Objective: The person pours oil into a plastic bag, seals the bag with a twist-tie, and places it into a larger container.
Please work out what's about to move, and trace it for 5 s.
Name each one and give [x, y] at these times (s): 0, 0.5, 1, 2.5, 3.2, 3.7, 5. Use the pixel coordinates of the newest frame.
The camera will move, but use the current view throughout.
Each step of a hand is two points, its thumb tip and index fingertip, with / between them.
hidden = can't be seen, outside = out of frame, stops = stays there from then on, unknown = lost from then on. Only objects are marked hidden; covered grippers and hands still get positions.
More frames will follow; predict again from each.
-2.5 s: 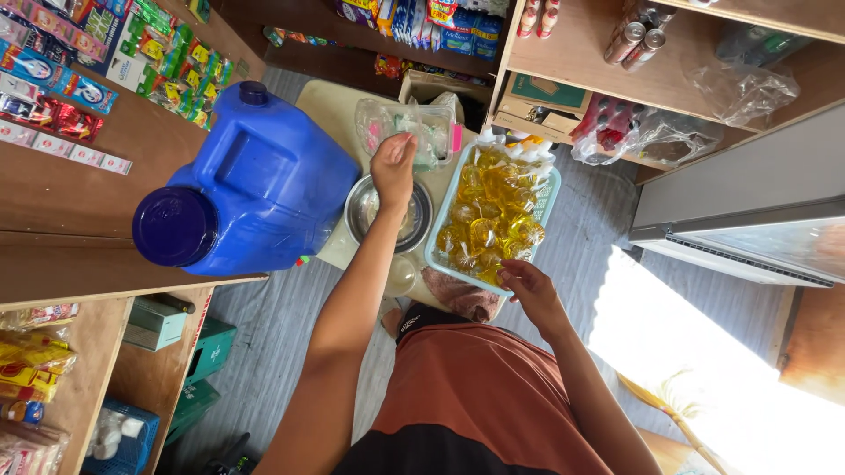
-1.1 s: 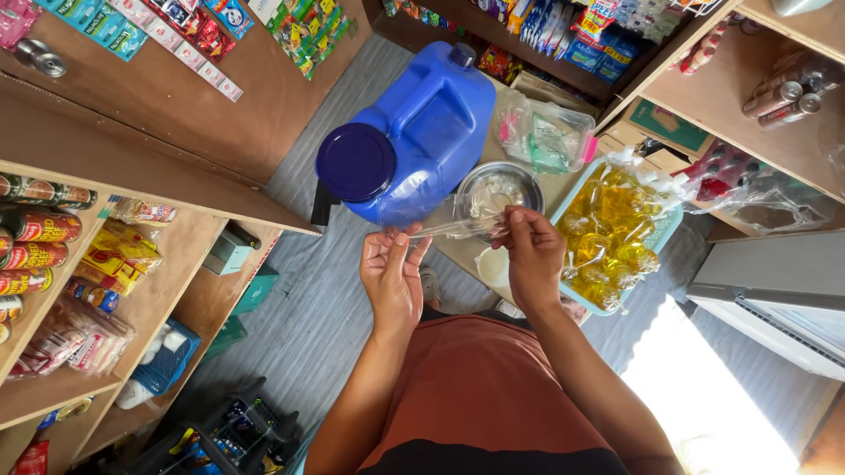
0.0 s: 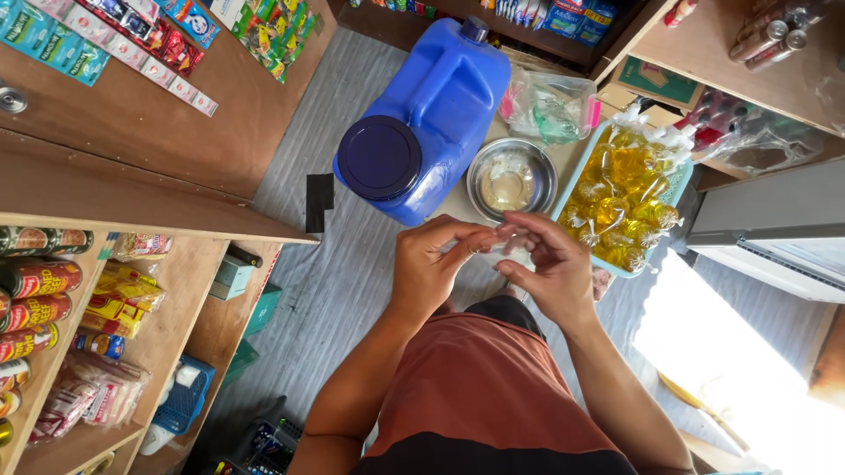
pink cloth rag: [601, 281] [601, 281] [601, 281] [601, 281] [601, 281] [601, 281] [572, 254]
clear plastic bag: [506, 248] [495, 259] [494, 260] [571, 99] hidden hidden hidden
left hand: [487, 239]/[488, 227] [486, 228]/[492, 221] [484, 228]/[493, 221] [460, 229]/[450, 212] [490, 219]/[480, 205] [492, 223]/[482, 209] [548, 257]/[541, 242]
right hand: [500, 260]/[509, 216] [515, 237]/[509, 229] [515, 235]/[510, 226] [599, 98]/[601, 99] [582, 108]/[593, 110] [568, 121]/[590, 107] [561, 287]/[579, 262]

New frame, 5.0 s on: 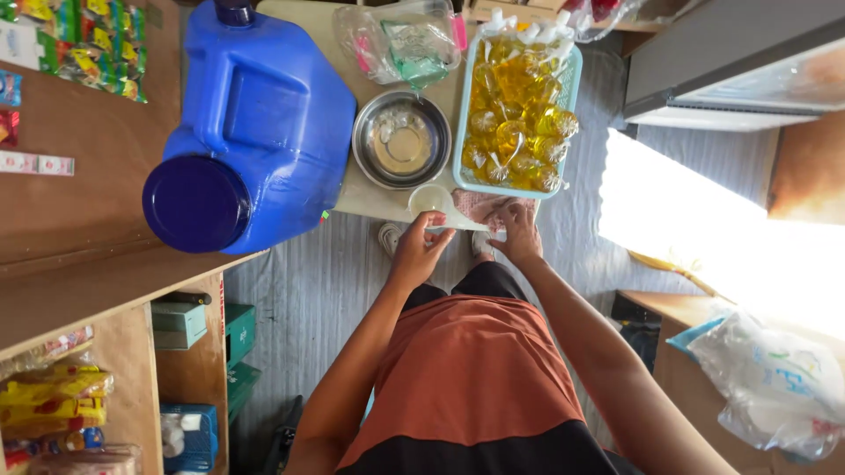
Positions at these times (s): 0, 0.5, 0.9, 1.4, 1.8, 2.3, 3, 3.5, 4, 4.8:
pink cloth rag: [486, 208] [519, 252] [538, 238] [611, 281] [599, 263] [589, 294] [590, 271] [578, 294] [564, 260] [627, 252]
left hand: [451, 232]/[442, 217] [500, 250]/[493, 242] [544, 247]/[540, 235] [595, 276]/[585, 271] [577, 277]/[548, 259] [564, 283]/[569, 232] [605, 290]/[593, 252] [521, 264]/[550, 259] [530, 258]/[535, 225] [569, 240]/[563, 217]
right hand: [490, 241]/[498, 211] [523, 215]/[520, 233] [545, 255]/[528, 236] [611, 215]/[600, 258] [643, 226]/[611, 249] [568, 345]/[571, 253] [631, 277]/[645, 195] [601, 333]/[581, 248] [537, 273]/[536, 246] [598, 318]/[613, 250]

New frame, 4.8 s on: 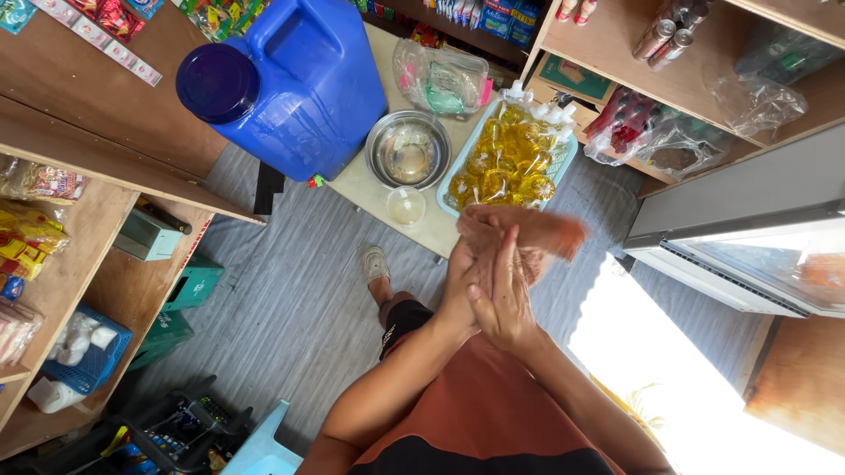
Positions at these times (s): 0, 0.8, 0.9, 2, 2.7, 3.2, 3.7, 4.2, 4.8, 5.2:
pink cloth rag: [518, 235] [507, 261] [507, 278] [506, 245] [484, 228] [457, 256] [455, 245] [436, 238] stops
clear plastic bag: hidden hidden hidden hidden hidden hidden hidden hidden [427, 77] [394, 146]
left hand: [491, 233]/[496, 217] [523, 287]/[529, 218] [516, 281]/[528, 212] [507, 255]/[484, 219] [486, 246]/[497, 232] [446, 253]/[442, 248] [453, 255]/[446, 238] [433, 107]/[424, 105] [432, 88]/[422, 87] [372, 160]/[365, 156]
right hand: [476, 285]/[511, 234] [558, 256]/[521, 206] [564, 275]/[519, 207] [491, 268]/[488, 256] [507, 244]/[482, 229] [482, 251]/[478, 250] [474, 263]/[483, 259] [463, 223]/[462, 217] [448, 200]/[442, 197] [442, 138]/[425, 129]

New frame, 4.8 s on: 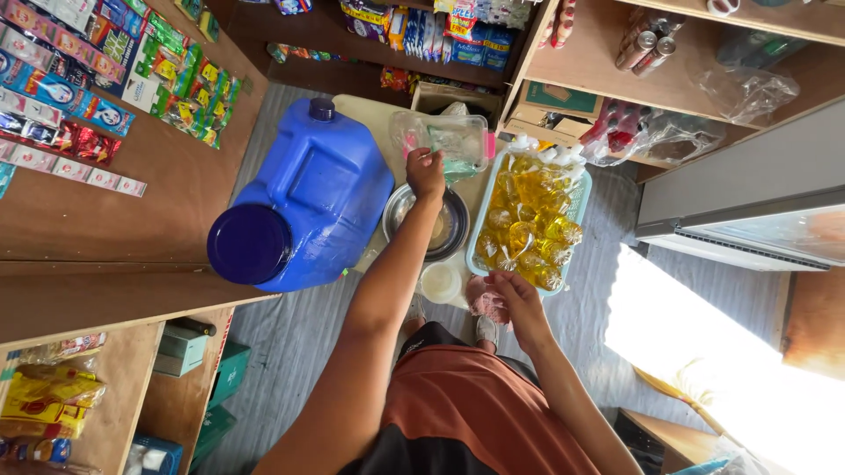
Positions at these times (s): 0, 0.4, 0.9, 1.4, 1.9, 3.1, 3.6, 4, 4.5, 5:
clear plastic bag: [433, 142] [442, 249] [440, 285] [453, 288] [441, 303] [452, 296] [537, 237] [560, 227] [552, 186] [488, 148]
clear plastic bag: hidden hidden hidden hidden hidden hidden hidden hidden [463, 154] [440, 173]
left hand: [442, 153]/[430, 152] [428, 274]/[418, 269] [430, 316]/[415, 310] [436, 277]/[443, 268] [432, 268]/[438, 266] [438, 273]/[444, 273] [495, 168]/[493, 170] [483, 154]/[480, 151] [460, 147]/[454, 147] [447, 187]/[440, 177]
right hand: [501, 279]/[491, 274] [490, 230]/[464, 218] [472, 244]/[463, 242] [461, 268]/[462, 280] [458, 269]/[453, 273] [470, 277]/[462, 281] [574, 228]/[568, 229] [602, 221]/[595, 223] [585, 179]/[578, 182] [506, 148]/[510, 143]

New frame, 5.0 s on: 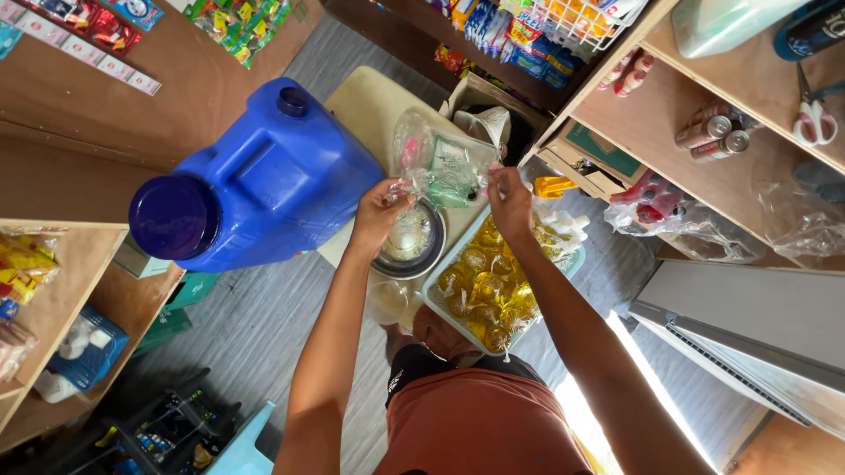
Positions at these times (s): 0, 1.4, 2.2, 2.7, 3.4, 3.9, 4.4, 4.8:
clear plastic bag: [412, 182] [396, 236] [353, 274] [322, 292] [303, 309] [318, 305] [321, 301] [319, 297]
left hand: [414, 199]/[411, 186] [390, 255]/[388, 231] [299, 276]/[302, 249] [243, 291]/[246, 264] [243, 300]/[242, 282] [250, 302]/[250, 275] [250, 312]/[244, 266] [256, 302]/[248, 257]
right hand: [492, 178]/[497, 175] [461, 171]/[434, 183] [423, 278]/[424, 268] [400, 305]/[409, 290] [381, 321]/[390, 302] [394, 320]/[405, 305] [400, 324]/[411, 309] [394, 321]/[407, 305]

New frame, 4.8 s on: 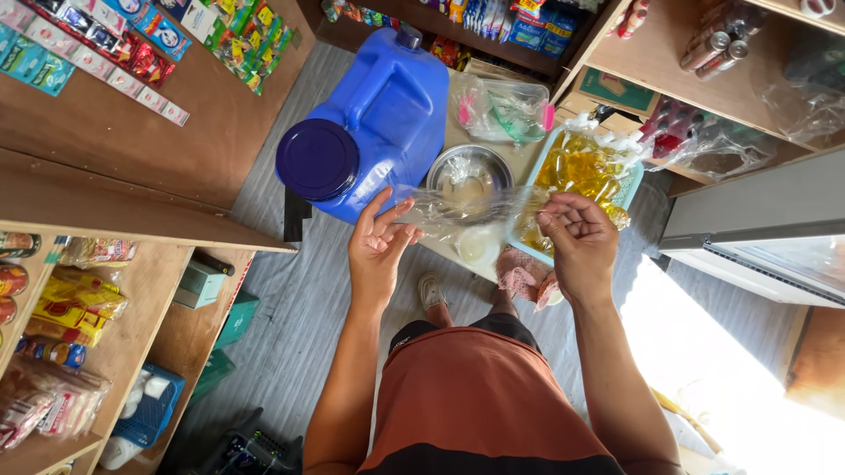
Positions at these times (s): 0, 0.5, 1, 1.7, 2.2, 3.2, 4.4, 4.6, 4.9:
clear plastic bag: [469, 211] [488, 235] [512, 178] [457, 100] hidden hidden hidden hidden hidden
clear plastic bag: hidden hidden hidden hidden hidden [515, 103] [521, 122] [524, 119] [525, 132]
left hand: [410, 228]/[391, 192] [492, 243]/[487, 212] [507, 173]/[512, 163] [471, 124]/[468, 124] [488, 111]/[492, 95] [520, 121]/[517, 119] [517, 126]/[513, 122] [517, 124]/[515, 122] [533, 152]/[523, 123]
right hand: [543, 217]/[555, 198] [490, 234]/[493, 222] [549, 207]/[549, 192] [570, 208]/[566, 203] [565, 206]/[560, 204] [566, 199]/[561, 195] [517, 134]/[527, 113] [535, 121]/[534, 114] [540, 127]/[531, 126]

